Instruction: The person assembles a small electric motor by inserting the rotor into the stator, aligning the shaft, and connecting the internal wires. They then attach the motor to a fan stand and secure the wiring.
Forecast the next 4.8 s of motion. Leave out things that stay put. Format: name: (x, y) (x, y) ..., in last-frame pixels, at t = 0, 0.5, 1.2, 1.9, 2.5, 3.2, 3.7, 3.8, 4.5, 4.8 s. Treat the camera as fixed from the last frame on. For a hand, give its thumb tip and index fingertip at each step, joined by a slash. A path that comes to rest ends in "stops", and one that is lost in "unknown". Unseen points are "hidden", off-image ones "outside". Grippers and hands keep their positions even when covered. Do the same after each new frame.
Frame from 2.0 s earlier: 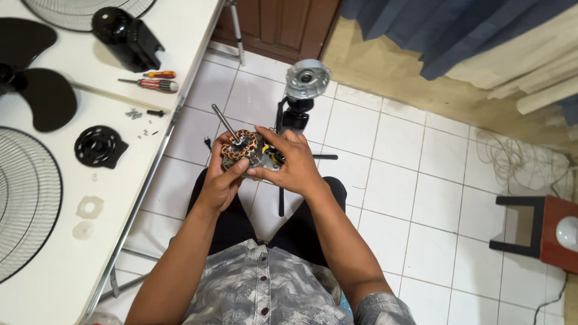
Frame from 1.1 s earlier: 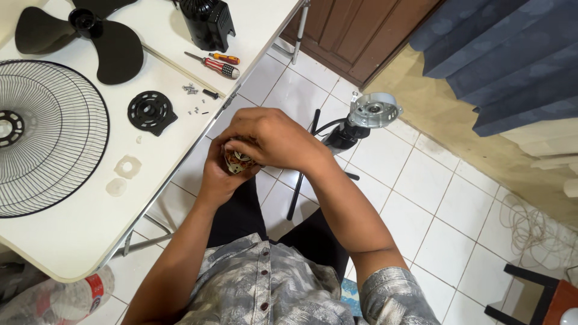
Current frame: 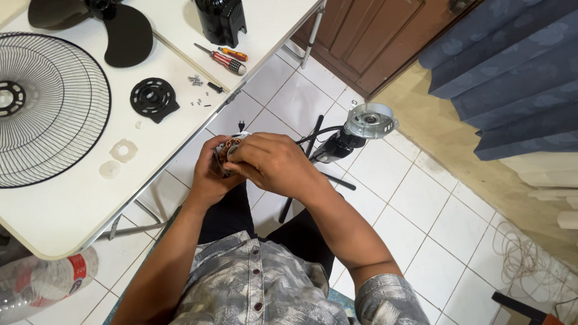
electric fan motor with copper coils and shaft: (231, 155) (238, 148) (245, 145) (247, 142) (250, 140) (252, 141) (258, 146) (262, 147) (319, 170) (337, 175)
left hand: (248, 176)/(231, 139) (250, 168)/(231, 131) (257, 165)/(239, 128) (258, 163)/(242, 124) (260, 161)/(243, 121) (261, 162)/(245, 122) (264, 168)/(255, 126) (270, 169)/(261, 129) (315, 188)/(321, 149) (336, 180)/(340, 152)
right hand: (227, 169)/(239, 161) (237, 169)/(247, 160) (242, 165)/(253, 158) (244, 163)/(254, 154) (246, 161)/(257, 153) (245, 158)/(270, 155) (253, 168)/(279, 161) (259, 165)/(276, 158) (330, 186)/(343, 167) (328, 209)/(361, 172)

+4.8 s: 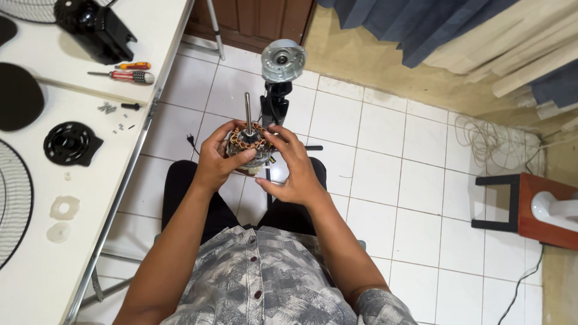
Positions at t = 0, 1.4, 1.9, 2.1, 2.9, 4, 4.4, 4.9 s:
electric fan motor with copper coils and shaft: (250, 147) (264, 116) (264, 114) (262, 117) (216, 129) (217, 131) (216, 132) (213, 106)
left hand: (252, 152)/(246, 124) (239, 99)/(252, 107) (233, 109)/(253, 107) (229, 111)/(251, 108) (192, 115)/(214, 109) (192, 119)/(219, 112) (186, 119)/(217, 109) (182, 106)/(207, 71)
right hand: (258, 182)/(266, 133) (246, 151)/(289, 95) (254, 144)/(284, 97) (247, 147)/(283, 98) (242, 159)/(264, 115) (243, 152)/(269, 101) (241, 150)/(247, 122) (235, 134)/(242, 106)

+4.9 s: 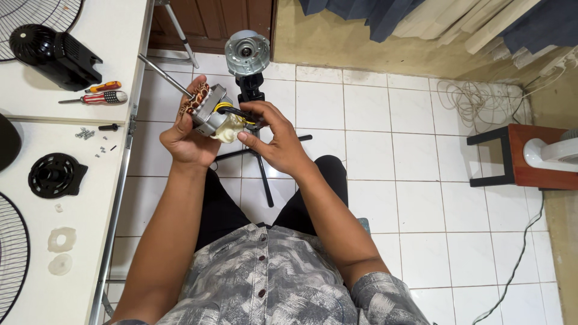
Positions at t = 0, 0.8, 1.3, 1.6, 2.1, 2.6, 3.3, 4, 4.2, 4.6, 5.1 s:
electric fan motor with copper coils and shaft: (212, 111) (216, 108) (209, 108) (199, 108) (195, 104) (203, 95) (204, 96) (212, 86) (212, 86) (213, 88) (207, 87)
left hand: (183, 115)/(202, 78) (181, 99)/(217, 85) (173, 99)/(200, 83) (165, 105)/(185, 86) (168, 114)/(173, 81) (192, 110)/(174, 74) (182, 112)/(189, 73) (183, 94)/(198, 69) (185, 94)/(202, 74) (189, 99)/(201, 82) (190, 96)/(193, 83)
right hand: (238, 136)/(241, 108) (253, 130)/(243, 104) (243, 124)/(238, 101) (237, 126)/(232, 105) (230, 126)/(226, 112) (229, 121)/(241, 122) (250, 102)/(244, 72) (233, 122)/(240, 104) (233, 116)/(241, 103) (232, 112)/(235, 100) (221, 118)/(230, 101)

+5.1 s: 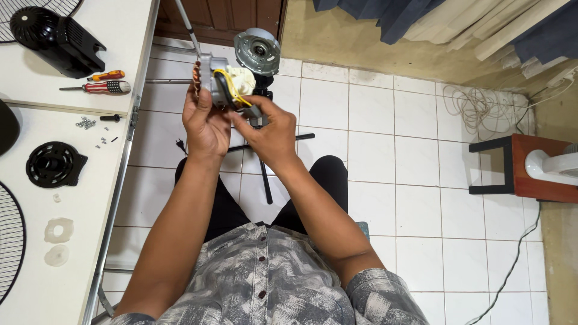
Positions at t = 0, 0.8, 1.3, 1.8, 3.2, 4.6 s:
electric fan motor with copper coils and shaft: (219, 82) (219, 79) (222, 81) (235, 95) (273, 100) (274, 103)
left hand: (201, 90)/(204, 76) (188, 87)/(210, 71) (185, 82)/(207, 65) (214, 108)/(227, 65) (249, 115)/(249, 102) (253, 113)/(245, 104)
right hand: (232, 114)/(241, 97) (237, 119)/(246, 106) (246, 100)/(247, 66) (225, 98)/(236, 58) (278, 85)/(277, 80) (282, 81)/(274, 87)

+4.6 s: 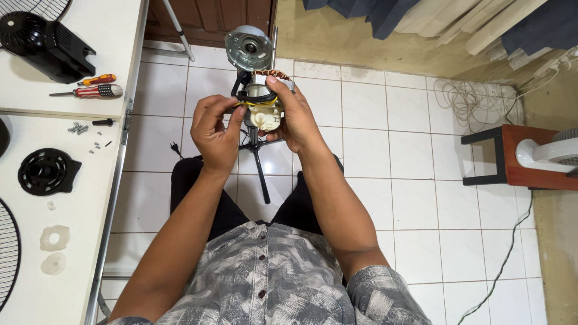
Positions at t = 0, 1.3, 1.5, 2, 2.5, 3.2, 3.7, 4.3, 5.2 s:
electric fan motor with copper coils and shaft: (266, 99) (262, 95) (262, 96) (258, 101) (240, 96) (227, 90) (234, 96) stops
left hand: (244, 110)/(236, 101) (232, 118)/(233, 115) (239, 125)/(228, 110) (245, 88)/(248, 69) (216, 77)/(226, 70) (204, 82)/(212, 71) (216, 86)/(218, 78) (243, 108)/(218, 76) (244, 118)/(223, 74)
right hand: (272, 77)/(265, 83) (264, 79)/(263, 75) (264, 79)/(262, 78) (256, 90)/(260, 77) (252, 96)/(273, 65) (232, 141)/(239, 120) (268, 114)/(268, 94) (262, 117)/(263, 101) (268, 113)/(263, 107)

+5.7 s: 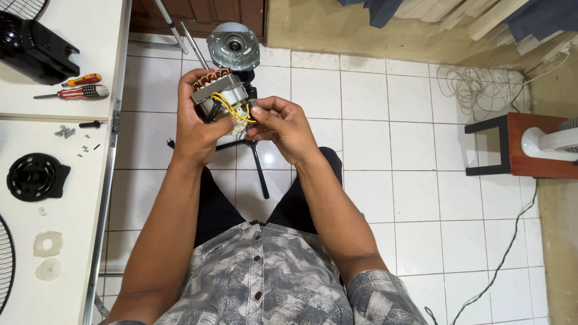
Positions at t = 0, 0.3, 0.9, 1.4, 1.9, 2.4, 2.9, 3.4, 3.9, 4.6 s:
left hand: (230, 120)/(209, 71) (236, 116)/(195, 71) (235, 119)/(197, 74) (239, 120)/(201, 75) (237, 124)/(204, 75) (235, 122)/(202, 74) (236, 106)/(209, 66) (236, 102)/(210, 73) stops

